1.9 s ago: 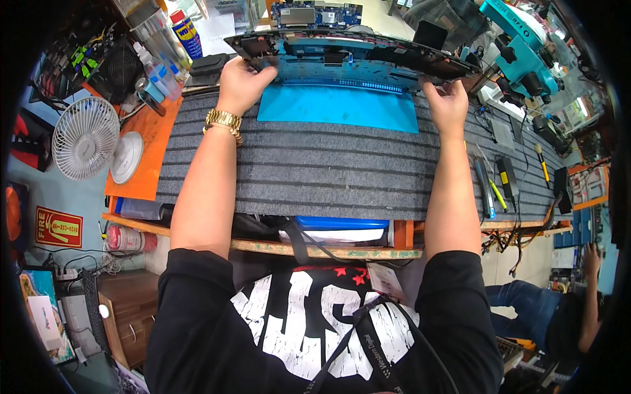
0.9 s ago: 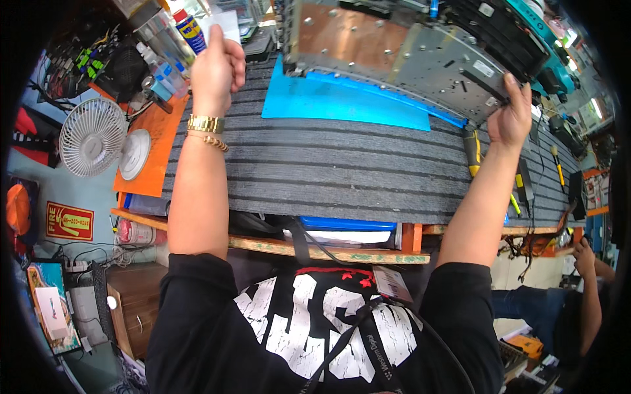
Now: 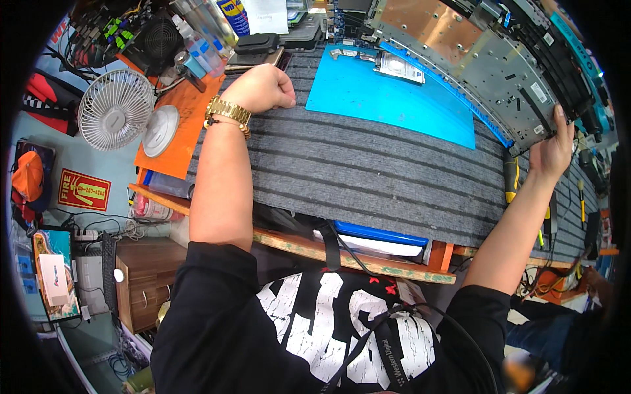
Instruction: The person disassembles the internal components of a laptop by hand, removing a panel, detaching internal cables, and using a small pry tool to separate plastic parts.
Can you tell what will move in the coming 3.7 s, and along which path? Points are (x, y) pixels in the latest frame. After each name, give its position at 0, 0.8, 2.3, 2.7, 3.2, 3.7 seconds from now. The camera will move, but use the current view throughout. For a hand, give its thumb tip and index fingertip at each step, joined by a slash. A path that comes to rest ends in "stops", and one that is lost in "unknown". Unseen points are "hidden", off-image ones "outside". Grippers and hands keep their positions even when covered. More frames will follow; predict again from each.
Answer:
left hand: (290, 104)/(286, 100) (336, 91)/(329, 88) (312, 101)/(304, 98) (327, 83)/(324, 77) (305, 101)/(301, 94) (320, 95)/(314, 91)

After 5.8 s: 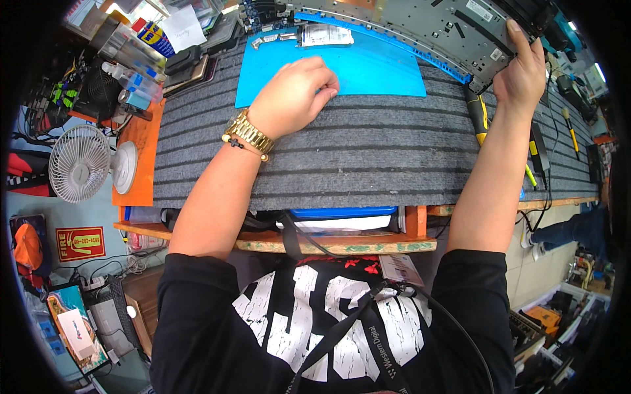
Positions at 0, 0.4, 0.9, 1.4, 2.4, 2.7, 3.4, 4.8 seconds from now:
laptop top case with metal keyboard backplate: (414, 8) (414, 9) (414, 12) (416, 16) (416, 18) (416, 18) (414, 13) outside
left hand: (332, 91)/(330, 87) (327, 85)/(327, 81) (336, 102)/(335, 98) (336, 101)/(333, 98) (331, 95)/(330, 90) (333, 102)/(334, 99) (330, 96)/(329, 94) (323, 100)/(322, 98)
right hand: (517, 29)/(514, 19) (516, 28)/(514, 18) (509, 26)/(513, 18) (512, 23)/(514, 14) (510, 22)/(513, 13) (511, 22)/(513, 12) (509, 22)/(511, 9) (482, 17)/(484, 9)

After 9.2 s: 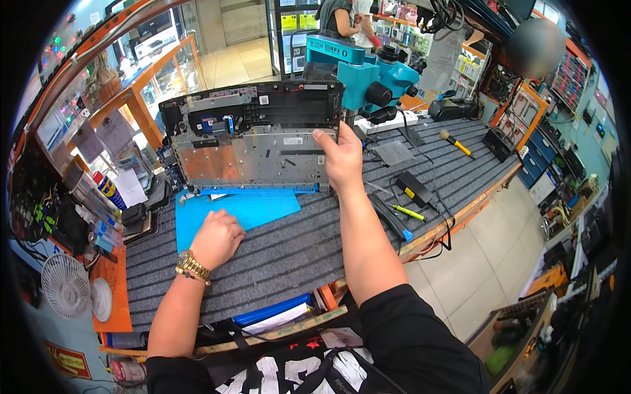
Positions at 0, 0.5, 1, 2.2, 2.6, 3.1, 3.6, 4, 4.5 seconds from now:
left hand: (239, 238)/(239, 237) (238, 235)/(235, 234) (239, 235)/(235, 236) (235, 237)/(238, 232) (233, 243)/(237, 237) (233, 246)/(230, 238) (221, 219)/(215, 216) (212, 210)/(210, 206) (212, 283)/(207, 262)
right hand: (315, 131)/(314, 122) (313, 132)/(313, 122) (314, 131)/(314, 120) (318, 126)/(317, 117) (320, 127)/(320, 118) (315, 126)/(314, 113) (321, 125)/(321, 116) (321, 125)/(321, 112) (327, 122)/(326, 110)

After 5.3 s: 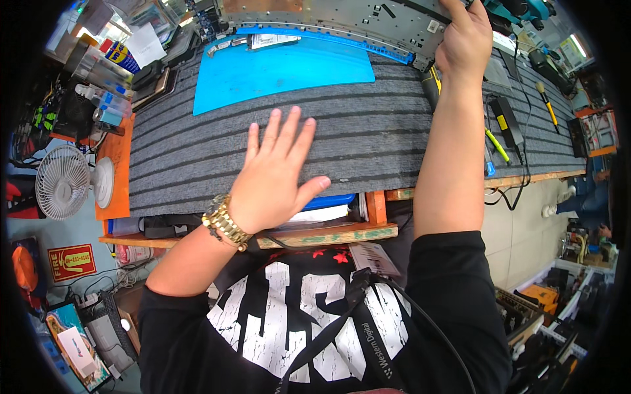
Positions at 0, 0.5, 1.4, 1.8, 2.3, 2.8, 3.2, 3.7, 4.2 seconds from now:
laptop top case with metal keyboard backplate: (340, 5) (336, 2) (298, 18) (276, 43) (298, 86) (317, 96) (324, 99) (323, 121) (333, 151)
left hand: (321, 181)/(309, 120) (361, 191)/(366, 132) (153, 78)/(167, 63) (170, 80)/(176, 75) (190, 91)/(196, 98) (209, 97)/(210, 107) (227, 97)/(230, 98) (234, 111)/(229, 126) (240, 137)/(231, 159)
right hand: outside outside outside (391, 15)/(382, 8) (426, 76)/(412, 65) (443, 101)/(435, 84) (448, 106)/(441, 90) (439, 116)/(431, 102) (439, 126)/(432, 116)

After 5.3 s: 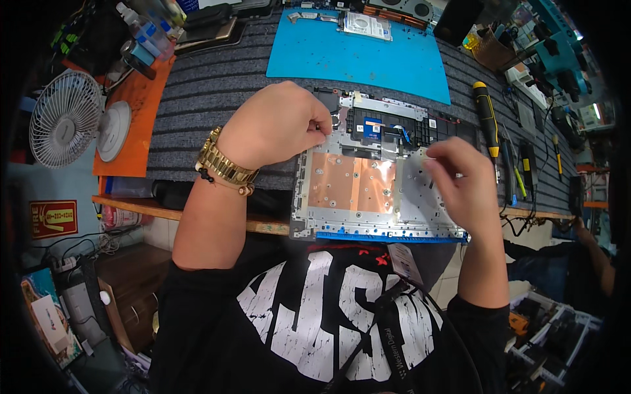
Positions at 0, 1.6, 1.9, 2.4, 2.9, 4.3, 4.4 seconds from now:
left hand: (318, 134)/(321, 129) (317, 132)/(320, 128) (320, 132)/(321, 130) (322, 137)/(323, 133) (322, 125)/(316, 120) (308, 106)/(298, 106) (306, 104)/(297, 102)
right hand: (431, 162)/(434, 158) (351, 144)/(348, 137) (350, 142)/(350, 140) (349, 144)/(353, 141) (350, 141)/(355, 139) (353, 148)/(357, 141) (353, 147)/(355, 139)

